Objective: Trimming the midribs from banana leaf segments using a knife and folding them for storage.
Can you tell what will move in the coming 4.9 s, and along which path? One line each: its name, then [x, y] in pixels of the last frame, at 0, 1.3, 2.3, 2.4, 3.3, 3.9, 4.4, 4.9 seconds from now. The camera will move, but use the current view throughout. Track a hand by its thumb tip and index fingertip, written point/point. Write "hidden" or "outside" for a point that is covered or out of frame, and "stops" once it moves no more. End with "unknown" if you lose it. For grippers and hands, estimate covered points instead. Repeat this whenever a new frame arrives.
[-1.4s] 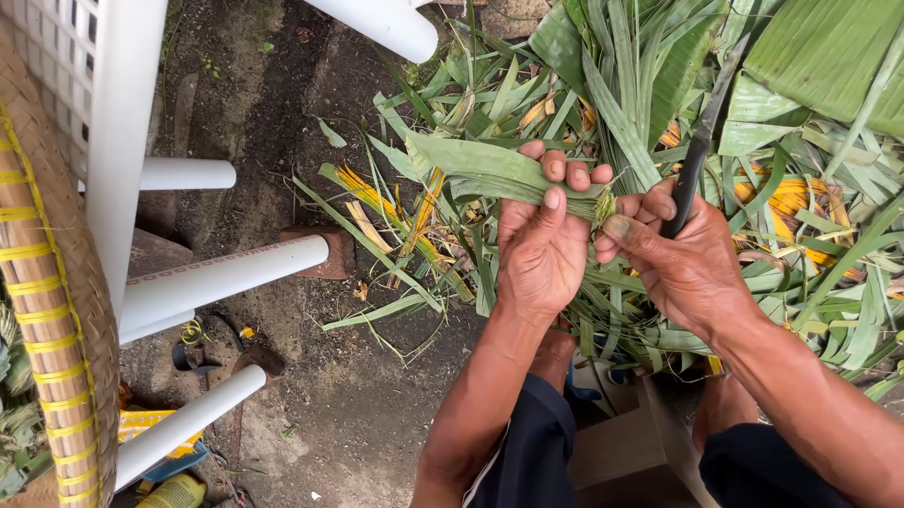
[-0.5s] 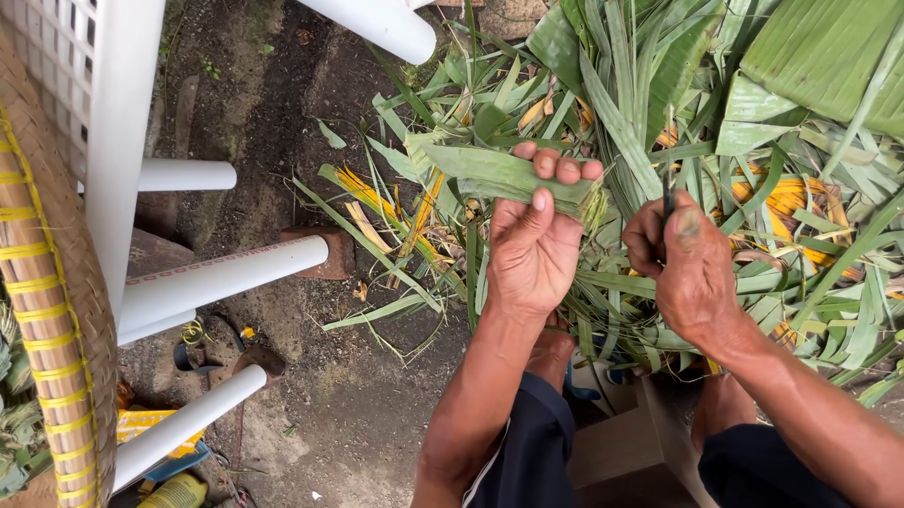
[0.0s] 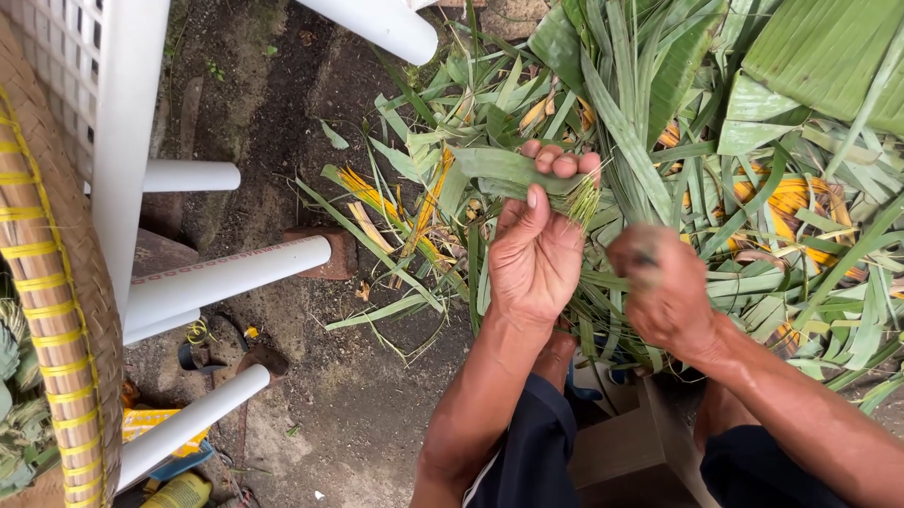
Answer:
black-handled knife: [646, 254] [667, 237] [780, 187] [847, 191] [617, 206] [660, 224] [668, 215] [627, 222]
left hand: [537, 192]/[533, 142] [545, 193]/[541, 143] [581, 206]/[576, 157] [567, 201]/[560, 156] [568, 194]/[560, 153] [588, 199]/[572, 158] [589, 205]/[573, 160] [571, 191]/[569, 155]
right hand: [661, 278]/[618, 272] [679, 260]/[639, 269] [709, 224]/[704, 232] [760, 206]/[764, 230] [649, 209]/[617, 256] [610, 234]/[637, 207] [679, 241]/[651, 228] [661, 245]/[621, 261]

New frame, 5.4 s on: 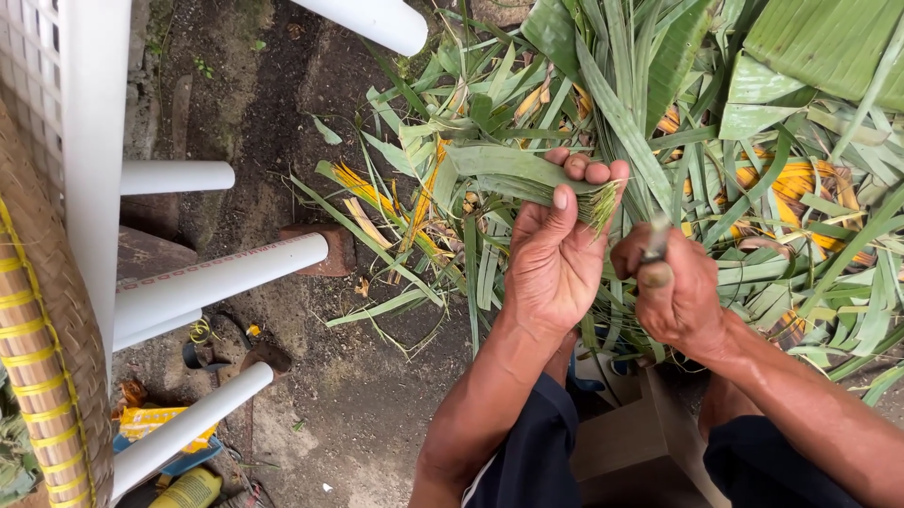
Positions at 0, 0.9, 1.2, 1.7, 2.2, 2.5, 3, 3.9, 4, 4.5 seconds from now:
black-handled knife: [655, 246] [640, 224] [670, 220] [637, 221] [678, 188] [684, 183] [688, 182] [670, 269] [619, 258] [634, 236]
bundle of banana leaf strips: [520, 172] [524, 173] [519, 176] [521, 174] [509, 179] [507, 185] [531, 189] [527, 175] stops
left hand: [565, 190]/[564, 151] [571, 193]/[567, 151] [580, 200]/[566, 152] [577, 207]/[565, 157] [605, 224]/[582, 165] [620, 232]/[597, 176] [579, 221]/[567, 156] [542, 196]/[542, 144] [543, 197]/[544, 145] [553, 205]/[546, 146]
right hand: [666, 261]/[627, 263] [663, 245]/[633, 256] [663, 252]/[637, 257] [632, 247]/[630, 257] [663, 210]/[638, 229] [652, 221]/[647, 218] [649, 228]/[653, 220] [690, 253]/[648, 293] [636, 246]/[602, 282] [651, 236]/[636, 276]

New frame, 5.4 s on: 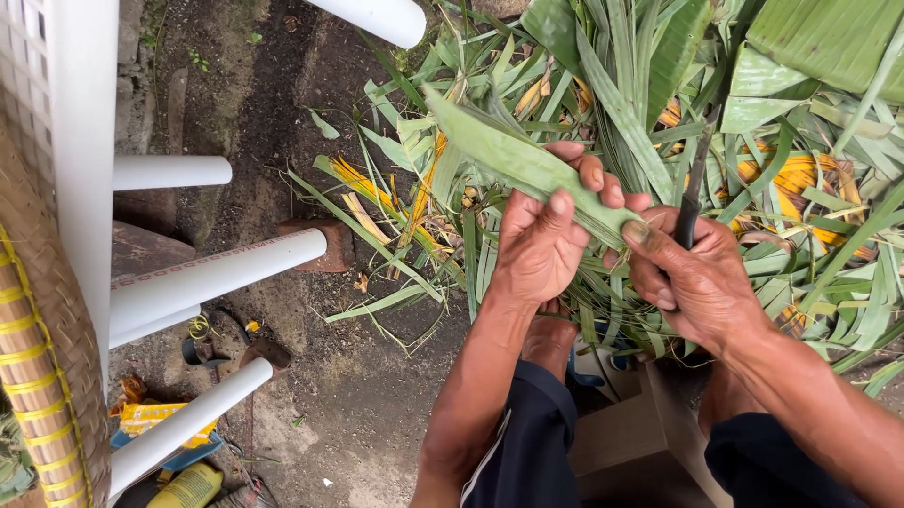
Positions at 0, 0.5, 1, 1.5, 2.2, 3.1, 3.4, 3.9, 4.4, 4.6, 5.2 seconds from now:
black-handled knife: [691, 200] [667, 216] [683, 150] [716, 145] hidden [800, 99] [809, 94] [797, 107] [784, 121] [807, 130] [774, 145]
bundle of banana leaf strips: [525, 164] [526, 144] [633, 155] [669, 119] [745, 54] [769, 49] [781, 51] [747, 41] [744, 48] [742, 53] [761, 77]
left hand: [568, 199]/[575, 146] [557, 190]/[578, 150] [626, 250]/[640, 238] [636, 241]/[629, 195] [734, 139]/[736, 140] [726, 170]/[695, 168] [696, 135]/[717, 138] [714, 128]/[710, 119] [713, 98]/[736, 103] [716, 100]/[743, 98] [707, 141]/[717, 141]
right hand: [636, 233]/[647, 248] [625, 221]/[624, 231] [635, 198]/[660, 197] [647, 175]/[692, 154] outside [732, 111]/[814, 86] [759, 113]/[793, 116] [828, 98]/[767, 118] [806, 110]/[763, 126] [824, 105]/[783, 129] [797, 133]/[780, 137]

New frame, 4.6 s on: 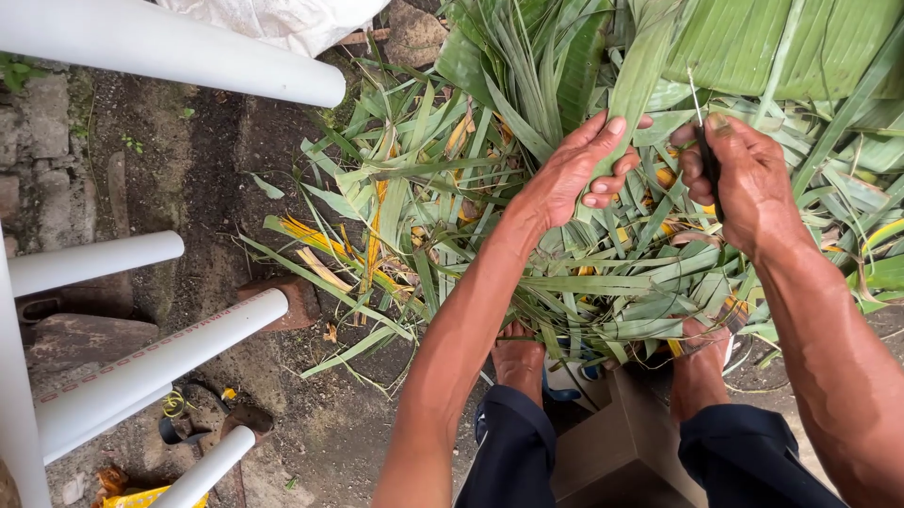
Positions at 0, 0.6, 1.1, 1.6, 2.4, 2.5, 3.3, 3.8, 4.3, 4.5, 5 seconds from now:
black-handled knife: [703, 141] [679, 157] [670, 159] [665, 158] [648, 150] [646, 148] [645, 150] [646, 154] stops
bundle of banana leaf strips: [636, 82] [657, 100] [662, 112] [644, 116] [622, 114] [620, 110] [616, 117] [620, 119] stops
left hand: [621, 124]/[647, 119] [621, 160]/[634, 157] [616, 170]/[634, 168] [594, 148]/[629, 164] [588, 177]/[613, 155] [583, 177]/[607, 154] [578, 169]/[610, 156] [575, 160]/[612, 161] [570, 157]/[615, 162] [566, 157]/[616, 162] [578, 175]/[603, 165]
right hand: [711, 118]/[684, 142] [695, 145]/[681, 150] [687, 148]/[689, 146] [678, 147]/[668, 129] [662, 143]/[654, 134] [658, 140]/[658, 142] [658, 140]/[653, 146] [660, 147]/[642, 146] [662, 146]/[655, 152] [660, 151]/[645, 145] [667, 154]/[649, 135]

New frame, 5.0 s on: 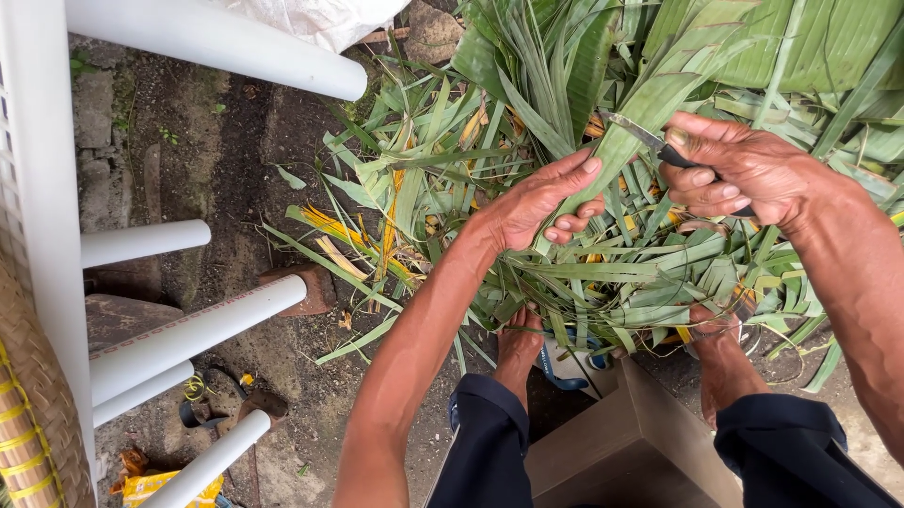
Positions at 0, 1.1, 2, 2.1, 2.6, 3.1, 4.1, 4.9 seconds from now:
black-handled knife: [665, 151] [655, 153] [657, 158] [656, 157] [654, 162] [646, 159] stops
bundle of banana leaf strips: [641, 114] [627, 119] [633, 121] [632, 121] stops
left hand: [594, 166]/[618, 158] [564, 138]/[627, 162] [592, 178]/[622, 158] [591, 177]/[623, 160] [589, 180]/[605, 173] [584, 171]/[615, 161] [570, 145]/[622, 167] [580, 170]/[618, 158]
right hand: [684, 146]/[666, 127] [667, 145]/[645, 140] [668, 148]/[663, 156] [671, 150]/[668, 159] [668, 156]/[652, 148] [657, 152]/[633, 132] [662, 151]/[637, 135] [652, 150]/[619, 123]

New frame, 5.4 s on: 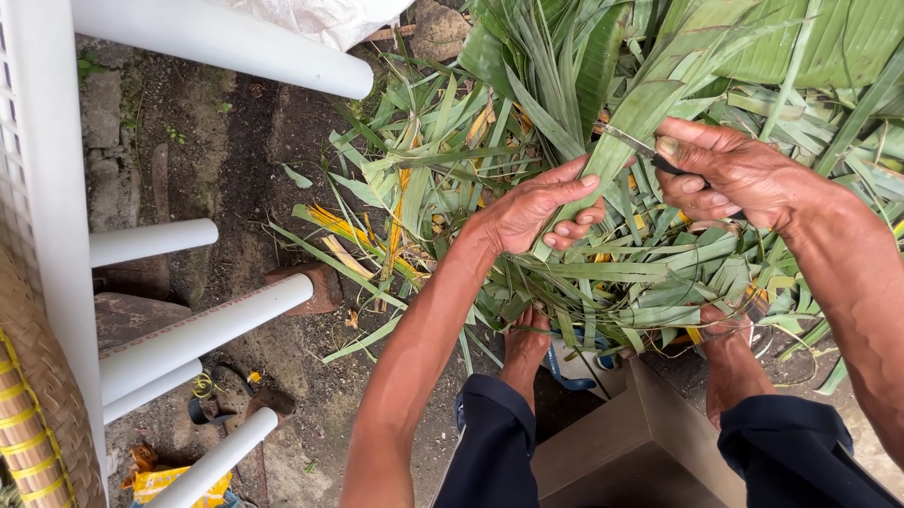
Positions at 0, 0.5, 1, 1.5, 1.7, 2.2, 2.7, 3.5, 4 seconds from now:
black-handled knife: [657, 159] [656, 160] [658, 158] [657, 158] [654, 158] [655, 141] [651, 147] [665, 223] [702, 159]
bundle of banana leaf strips: [636, 121] [635, 122] [635, 120] [635, 119] [634, 119] [580, 218] [574, 234] [540, 309] [561, 300]
left hand: [592, 182]/[621, 162] [591, 183]/[617, 167] [591, 182]/[617, 165] [591, 181]/[619, 164] [590, 182]/[617, 163] [553, 132]/[621, 163] [604, 182]/[613, 200] [592, 270]/[573, 244] [583, 264]/[576, 278]
right hand: [668, 152]/[636, 135] [669, 151]/[648, 145] [673, 150]/[653, 145] [669, 150]/[648, 145] [662, 151]/[636, 141] [668, 155]/[612, 123] [663, 161]/[610, 123] [683, 243]/[669, 235] [693, 177]/[694, 185]

